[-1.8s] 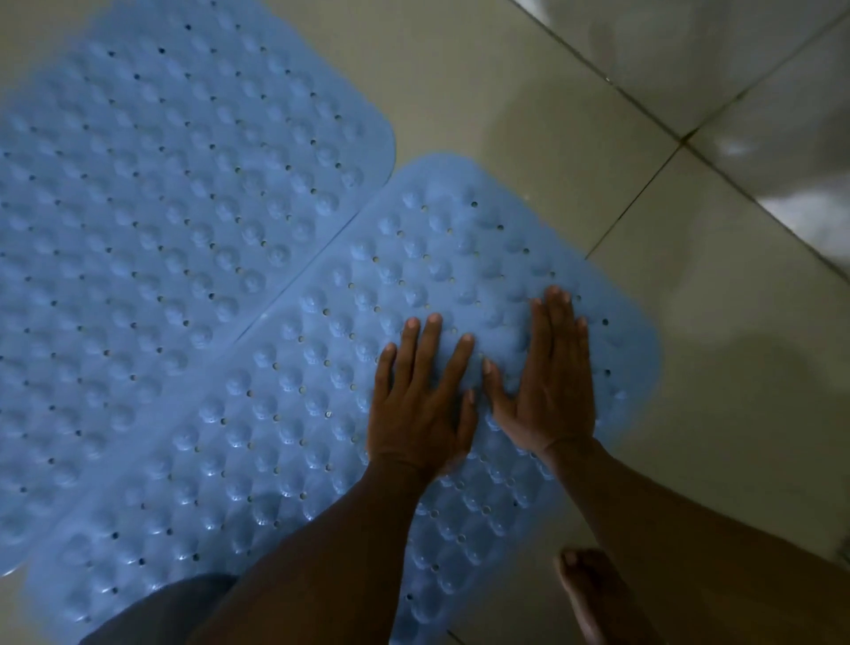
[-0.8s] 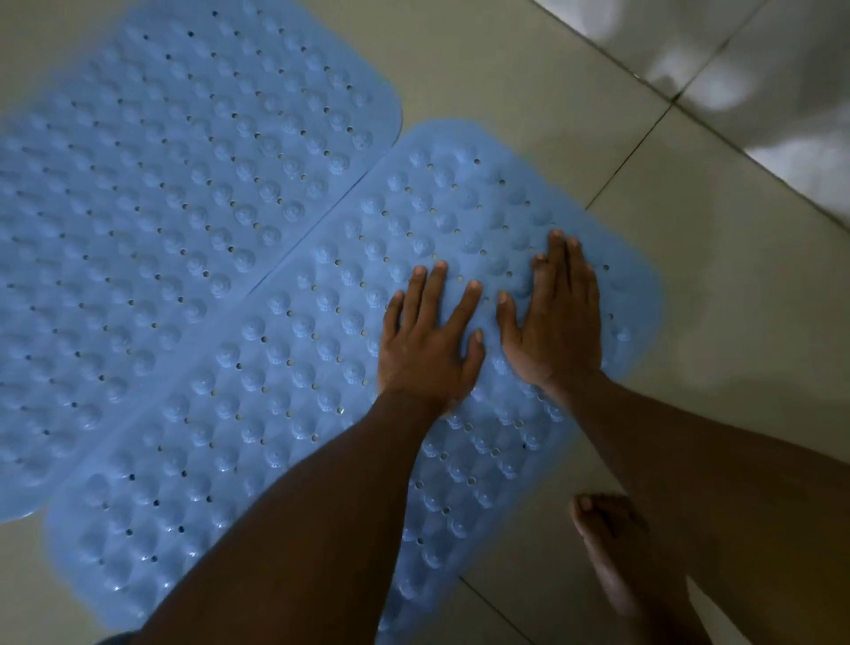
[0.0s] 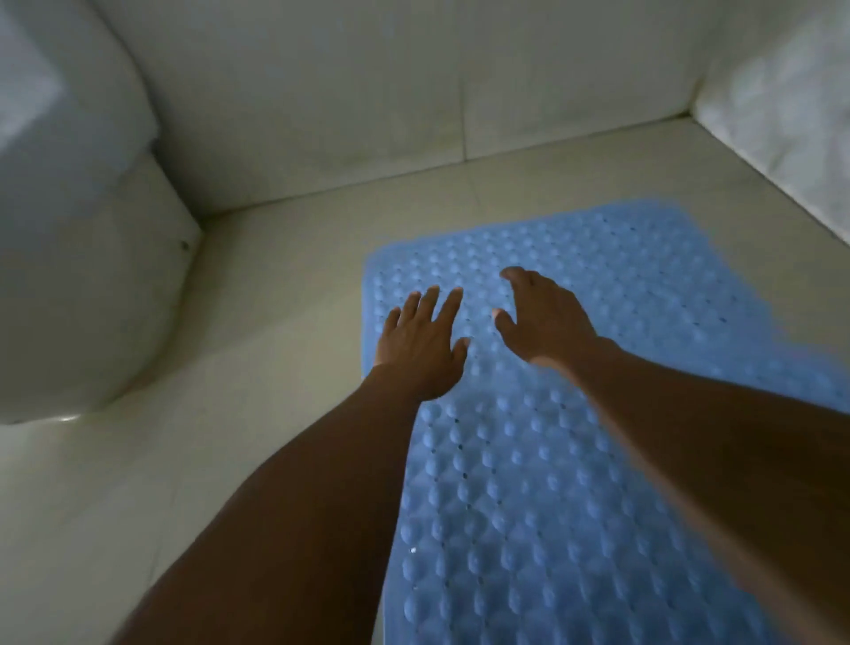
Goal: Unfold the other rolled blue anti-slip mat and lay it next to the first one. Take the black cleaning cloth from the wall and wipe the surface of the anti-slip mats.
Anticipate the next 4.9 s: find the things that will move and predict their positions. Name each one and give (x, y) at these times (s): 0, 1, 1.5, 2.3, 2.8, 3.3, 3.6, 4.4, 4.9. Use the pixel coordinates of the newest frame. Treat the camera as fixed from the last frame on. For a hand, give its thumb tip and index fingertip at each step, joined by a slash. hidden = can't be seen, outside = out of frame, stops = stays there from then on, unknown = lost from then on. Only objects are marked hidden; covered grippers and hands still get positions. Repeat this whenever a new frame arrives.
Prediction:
left hand: (465, 335)/(454, 282) outside outside unknown
right hand: (497, 311)/(507, 273) outside outside unknown

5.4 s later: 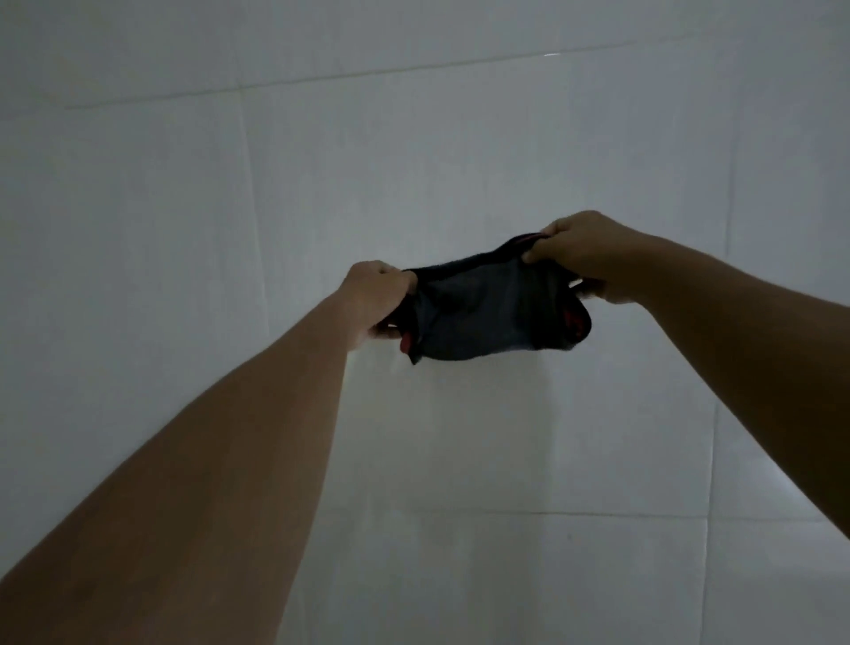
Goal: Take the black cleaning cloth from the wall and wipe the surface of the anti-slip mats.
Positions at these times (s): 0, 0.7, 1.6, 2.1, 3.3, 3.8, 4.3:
black cleaning cloth: (486, 306) outside hidden hidden hidden outside outside
left hand: (412, 291)/(413, 292) outside unknown
right hand: (527, 257)/(527, 257) outside unknown

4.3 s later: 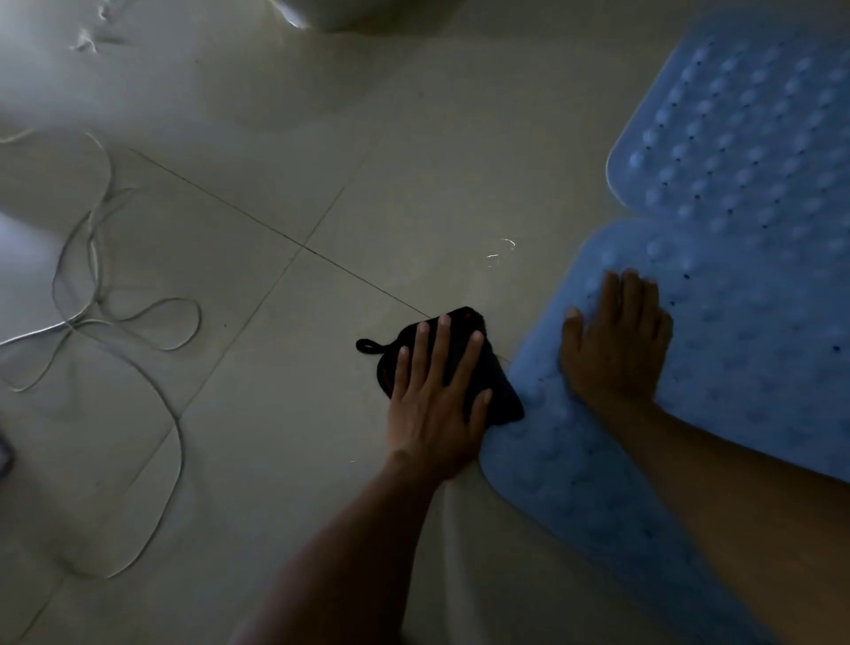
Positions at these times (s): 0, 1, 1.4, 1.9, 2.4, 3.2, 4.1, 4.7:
black cleaning cloth: (449, 366) (518, 253) (543, 212) (565, 163) (591, 104) (625, 47) outside outside
left hand: (483, 389)/(469, 332) (554, 268)/(536, 219) (580, 221)/(562, 174) (599, 169)/(578, 124) (628, 108)/(614, 67) (663, 54)/(641, 18) outside outside
right hand: (580, 312)/(619, 281) (616, 265)/(637, 231) (659, 180)/(680, 151) (701, 102)/(722, 83) (706, 98)/(740, 69) (701, 106)/(725, 102) (744, 68)/(782, 31) (748, 62)/(785, 28)

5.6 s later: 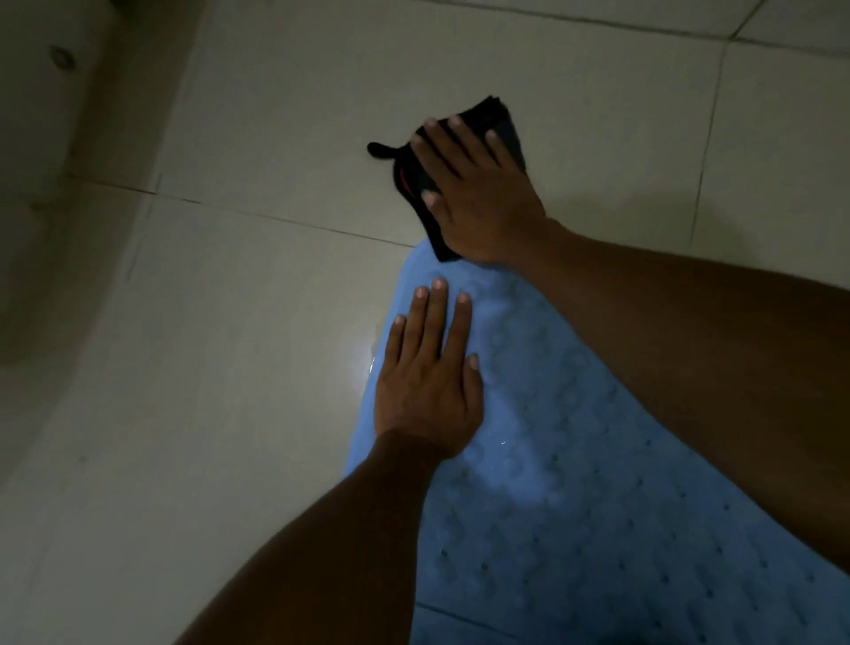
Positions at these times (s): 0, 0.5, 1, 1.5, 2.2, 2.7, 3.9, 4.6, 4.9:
black cleaning cloth: (460, 173) (695, 209) (735, 219) (779, 238) outside outside outside outside outside
left hand: (468, 355)/(455, 296) (637, 384)/(635, 314) (641, 380)/(643, 310) (649, 382)/(650, 310) (846, 504)/outside (847, 504)/outside outside outside outside
right hand: (434, 191)/(427, 138) (662, 220)/(671, 163) (696, 221)/(710, 167) (746, 241)/(765, 184) outside outside outside outside outside

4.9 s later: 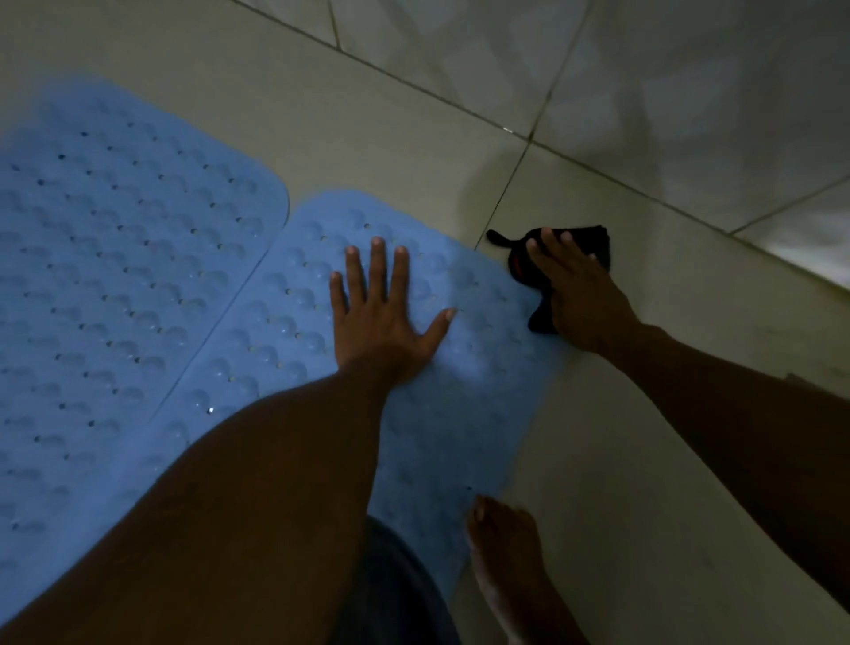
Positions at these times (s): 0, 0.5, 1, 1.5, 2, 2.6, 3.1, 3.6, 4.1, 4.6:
black cleaning cloth: (558, 270) (586, 319) (586, 317) (573, 429) (500, 594) outside outside outside outside outside
left hand: (446, 307)/(393, 246) (449, 306)/(397, 246) (455, 311)/(402, 246) (428, 391)/(404, 333) (378, 569)/(357, 503) (366, 644)/(350, 577) outside outside outside outside
right hand: (539, 297)/(538, 242) (556, 339)/(566, 284) (557, 344)/(562, 285) (539, 439)/(560, 379) (464, 621)/(485, 544) outside/(455, 642) (407, 566)/(423, 531) (256, 592)/(251, 529) outside outside

